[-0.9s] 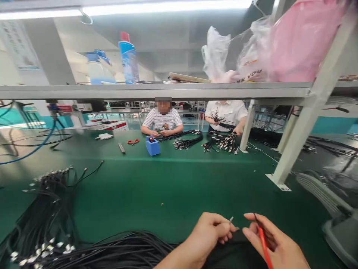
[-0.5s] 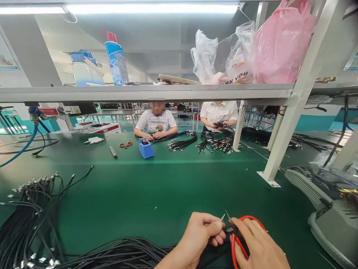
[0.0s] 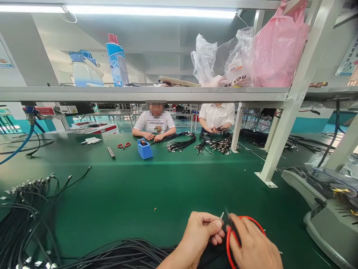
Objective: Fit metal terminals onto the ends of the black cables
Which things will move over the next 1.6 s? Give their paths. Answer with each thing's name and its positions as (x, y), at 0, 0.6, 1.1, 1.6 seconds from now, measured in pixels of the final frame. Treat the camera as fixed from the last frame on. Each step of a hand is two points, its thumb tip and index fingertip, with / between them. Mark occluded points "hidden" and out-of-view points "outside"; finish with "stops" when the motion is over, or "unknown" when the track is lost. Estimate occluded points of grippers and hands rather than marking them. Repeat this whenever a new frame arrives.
red-handled scissors: (235, 235) (238, 233) (232, 233) (245, 233)
left hand: (230, 223)/(228, 233) (225, 218)/(224, 225) (227, 220)/(227, 229) (224, 217)/(224, 224)
right hand: (240, 226)/(235, 213) (240, 230)/(232, 217) (234, 231)/(227, 216) (243, 221)/(240, 213)

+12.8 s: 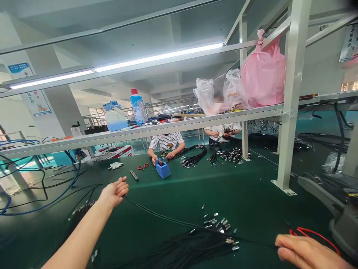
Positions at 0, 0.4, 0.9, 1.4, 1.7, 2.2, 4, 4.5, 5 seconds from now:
red-handled scissors: (307, 236) (307, 236) (307, 236) (307, 236) (307, 236) (307, 236) (305, 239) (292, 237) hidden
small bunch of black cables: (182, 223) (186, 215) (192, 209) (193, 234) (184, 245) (180, 237) (162, 221) (163, 230) (165, 232)
large bundle of black cables: (179, 248) (179, 248) (201, 237) hidden hidden hidden hidden hidden hidden
left hand: (124, 170)/(126, 174) (154, 162)/(154, 163) (198, 220)/(195, 216) unknown

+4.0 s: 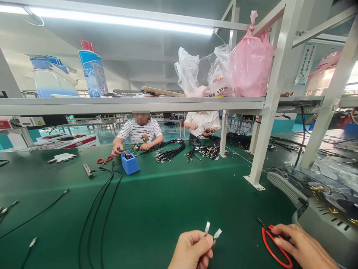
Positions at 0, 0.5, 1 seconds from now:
red-handled scissors: (274, 241) (263, 240) hidden
small bunch of black cables: (96, 243) (93, 260) (96, 263)
right hand: (278, 240)/(272, 236) (268, 246)/(254, 221) unknown

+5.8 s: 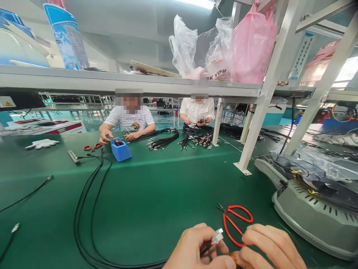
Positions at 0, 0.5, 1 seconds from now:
small bunch of black cables: (92, 250) (90, 242) (88, 239)
left hand: (236, 265)/(229, 266) (216, 235)/(213, 249) (216, 231)/(215, 248)

